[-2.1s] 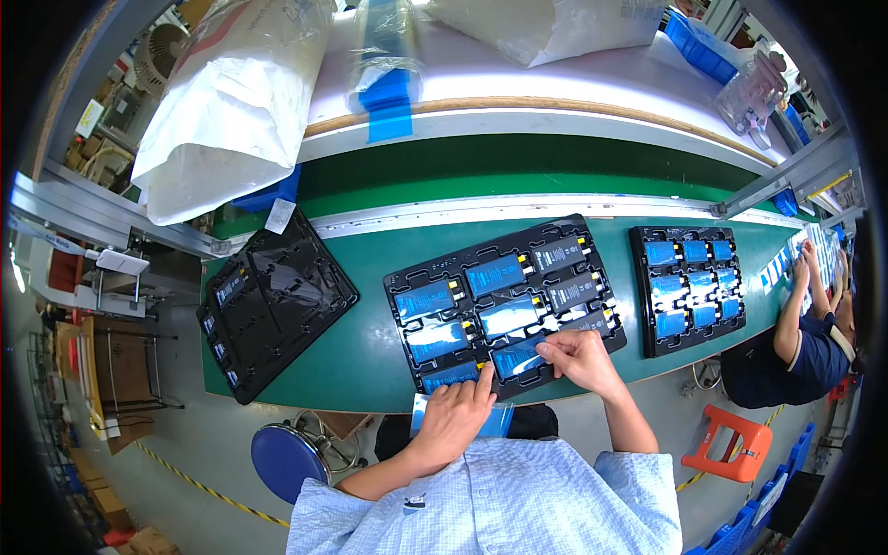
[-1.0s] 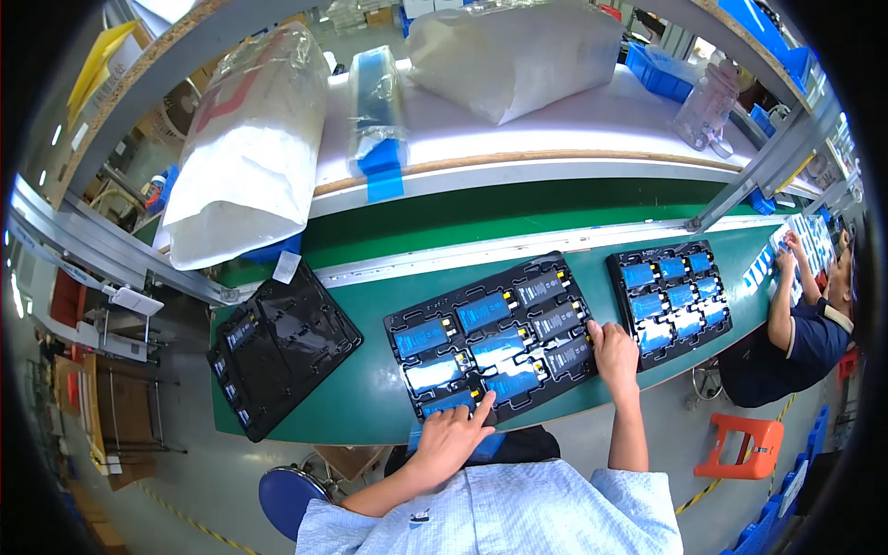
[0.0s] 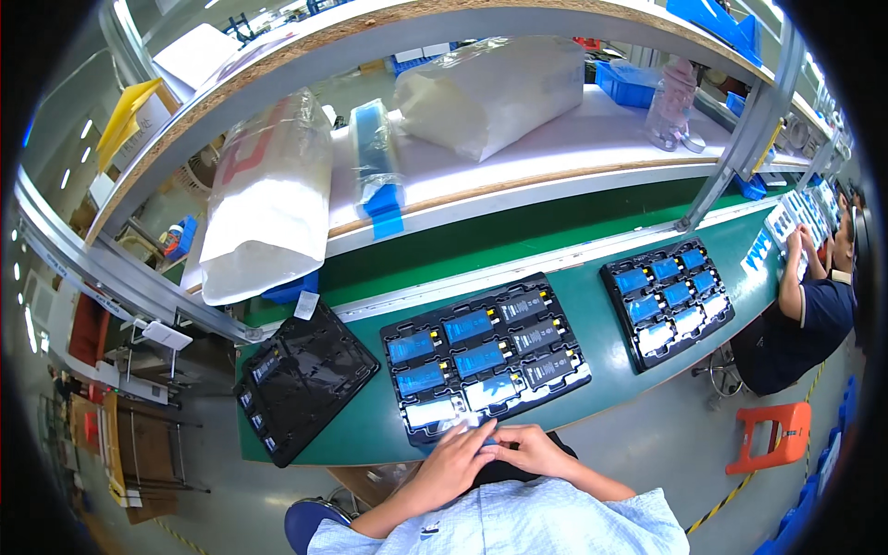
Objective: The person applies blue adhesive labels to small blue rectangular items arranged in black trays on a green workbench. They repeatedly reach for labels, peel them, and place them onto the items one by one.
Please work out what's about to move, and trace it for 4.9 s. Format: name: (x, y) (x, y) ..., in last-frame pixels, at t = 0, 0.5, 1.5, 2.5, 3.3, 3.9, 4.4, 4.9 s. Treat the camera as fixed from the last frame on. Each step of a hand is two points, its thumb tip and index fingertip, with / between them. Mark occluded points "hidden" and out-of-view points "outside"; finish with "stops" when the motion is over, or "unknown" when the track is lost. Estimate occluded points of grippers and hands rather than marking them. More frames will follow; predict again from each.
clear backing strip with blue labels: (475, 440) (484, 435) (484, 360) (499, 354) (509, 354) (507, 386) (499, 396) (506, 383)
blue film label: hidden hidden (534, 301) (519, 313) (516, 313) (521, 307) stops
blue film label: hidden hidden hidden hidden hidden hidden (520, 383) (534, 339)
left hand: (492, 457)/(489, 425) (487, 440)/(480, 428) (482, 370)/(482, 361) (501, 352)/(498, 345) (505, 352)/(500, 350) (512, 385)/(510, 376) (509, 390)/(493, 393) (513, 381)/(506, 366)
right hand: (486, 453)/(488, 446) (498, 436)/(500, 429) (554, 292)/(553, 300) (534, 302)/(538, 309) (533, 304)/(538, 307) (521, 389)/(522, 383) (535, 386)/(536, 381) (552, 336)/(553, 343)

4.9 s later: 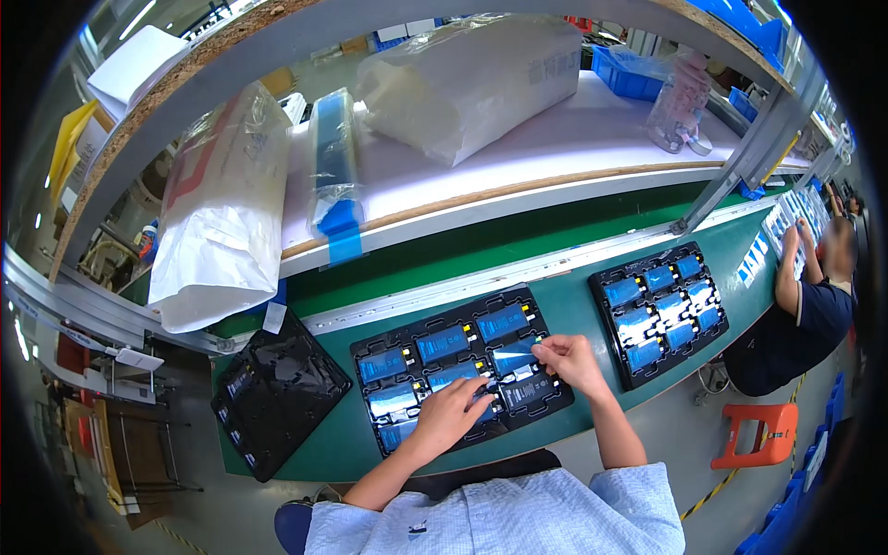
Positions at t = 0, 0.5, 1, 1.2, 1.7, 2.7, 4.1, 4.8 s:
clear backing strip with blue labels: (484, 402) (485, 406) (482, 435) (481, 447) (477, 478) (370, 471) hidden hidden
clear backing strip with blue labels: hidden hidden hidden hidden hidden hidden (335, 221) (503, 457)
left hand: (491, 401)/(484, 383) (493, 395)/(488, 376) (495, 393)/(499, 370) (495, 392)/(498, 370) (483, 462)/(481, 448) (331, 469)/(346, 465) (350, 238)/(342, 220) (396, 316)/(396, 299)
right hand: (534, 350)/(536, 357) (531, 351)/(534, 354) (530, 352)/(535, 351) (531, 348)/(540, 348) (491, 462)/(490, 470) (511, 325)/(519, 325) (352, 228)/(372, 227) (520, 408)/(528, 423)

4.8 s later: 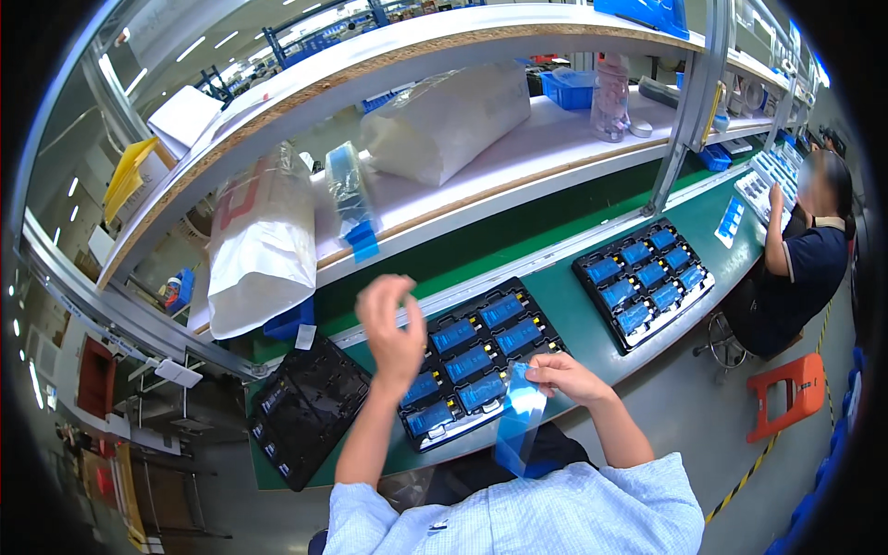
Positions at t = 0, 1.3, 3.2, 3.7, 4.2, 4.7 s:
clear backing strip with blue labels: (519, 420) (508, 455) (514, 426) (520, 419) (458, 444) (431, 478)
blue film label: hidden (517, 443) (537, 374) (533, 371) (532, 370) (531, 364)
left hand: (410, 301)/(408, 285) (509, 446)/(509, 442) (513, 411)/(516, 385) (502, 425)/(519, 384) (445, 412)/(426, 391) (395, 427)/(393, 417)
right hand: (526, 372)/(536, 386) (527, 439)/(523, 430) (546, 356)/(551, 360) (544, 358)/(550, 354) (560, 346)/(573, 355) (559, 341)/(555, 347)

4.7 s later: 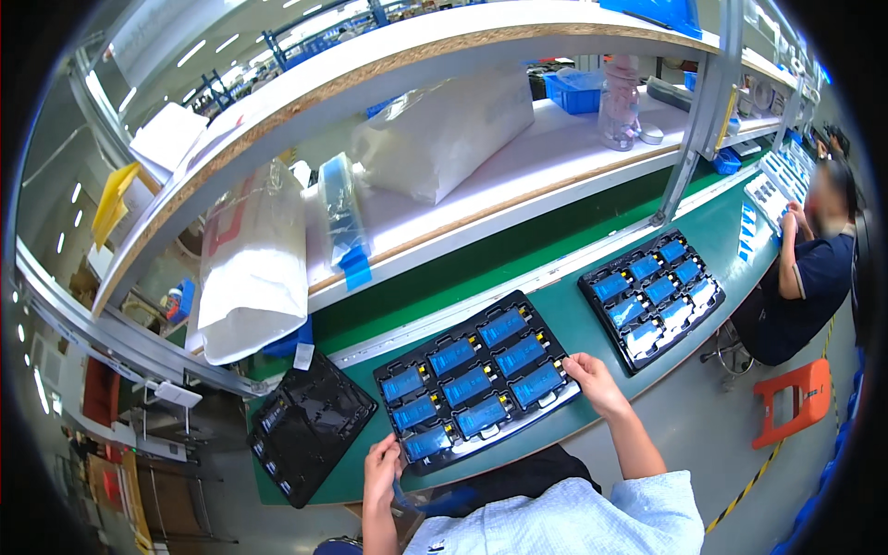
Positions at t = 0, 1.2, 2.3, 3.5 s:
black tray of batteries: (475, 382) (604, 318) (660, 290) (660, 300)
clear backing strip with blue labels: (433, 497) (477, 448) (575, 424) (538, 442)
blue film label: (481, 416) (620, 345) (673, 314) (687, 316)
blue film label: (502, 327) (637, 260) (683, 247) (688, 254)
blue film label: (519, 355) (653, 287) (696, 268) (704, 275)
blue film label: (536, 384) (666, 315) (707, 289) (717, 296)
left hand: (396, 447)/(394, 435) (518, 377)/(523, 390) (614, 339)/(600, 358) (534, 440)/(537, 419)
right hand: (565, 362)/(560, 368) (672, 297)/(664, 305) (710, 277)/(710, 284) (553, 415)/(539, 423)

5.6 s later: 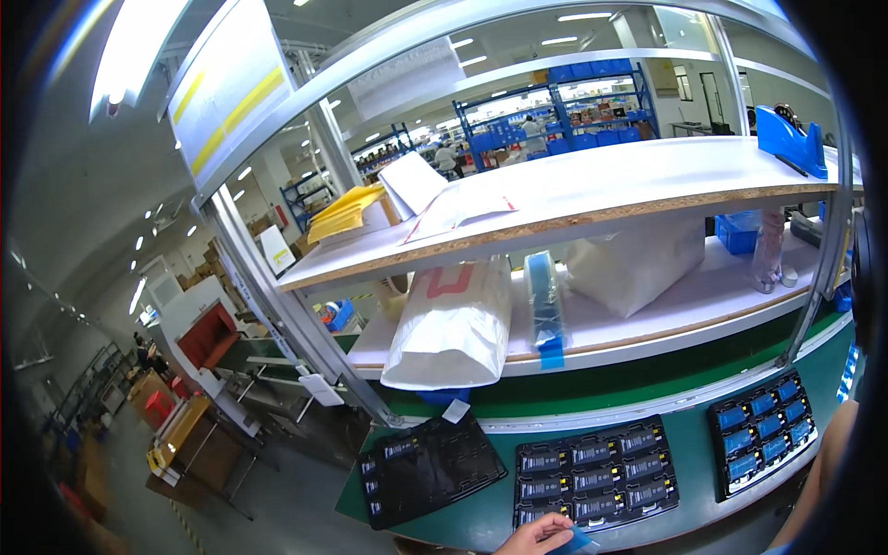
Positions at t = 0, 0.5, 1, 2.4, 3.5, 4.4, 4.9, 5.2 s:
clear backing strip with blue labels: (572, 541) (576, 521) (556, 505) (537, 551) (542, 533) (537, 534) (536, 526) (543, 548)
blue film label: hidden hidden hidden (637, 462) (550, 482) stops
left hand: (564, 534)/(567, 527) (566, 512)/(572, 497) (555, 498)/(552, 492) (531, 531)/(521, 508) (538, 514)/(528, 497) (538, 513)/(535, 493) (531, 509)/(529, 501) (540, 529)/(541, 524)

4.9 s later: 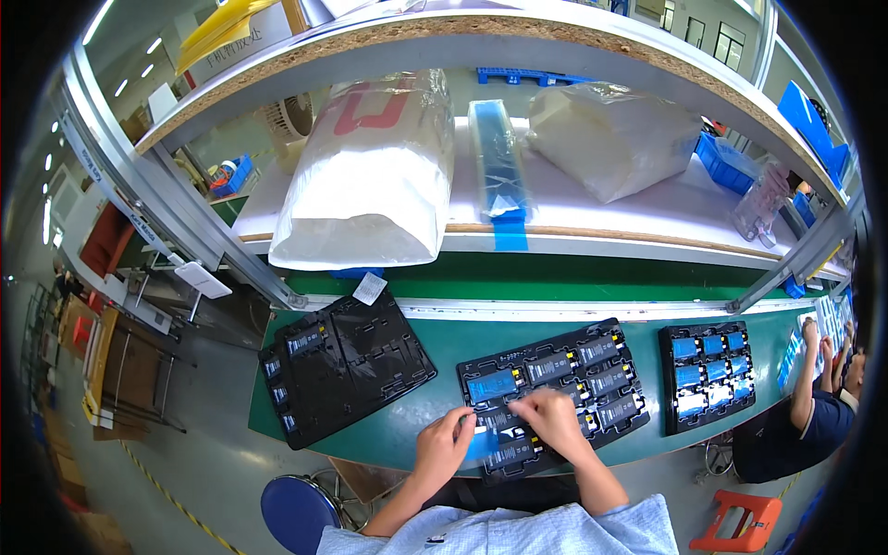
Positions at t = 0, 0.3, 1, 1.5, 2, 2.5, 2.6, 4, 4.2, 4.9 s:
clear backing strip with blue labels: (479, 443) (491, 473) (493, 487) (450, 459) (478, 471) (480, 468) (483, 468) (492, 486) (437, 484) (486, 506)
blue film label: hidden hidden (500, 477) (529, 419) (498, 419) stops
blue film label: hidden hidden hidden hidden hidden hidden hidden (501, 474) (535, 450) (507, 453)
left hand: (473, 422)/(469, 411) (488, 454)/(488, 446) (496, 477)/(481, 474) (455, 459)/(449, 451) (472, 465)/(470, 461) (474, 462)/(470, 459) (476, 462)/(472, 459) (494, 476)/(479, 475) (450, 457)/(435, 471) (482, 480)/(479, 462)
right hand: (512, 411)/(522, 403) (498, 474)/(495, 473) (512, 478)/(509, 474) (554, 416)/(552, 418) (518, 413)/(521, 417) (516, 413)/(520, 417) (516, 413)/(520, 416) (515, 477)/(517, 471) (554, 449)/(554, 451) (524, 450)/(527, 450)

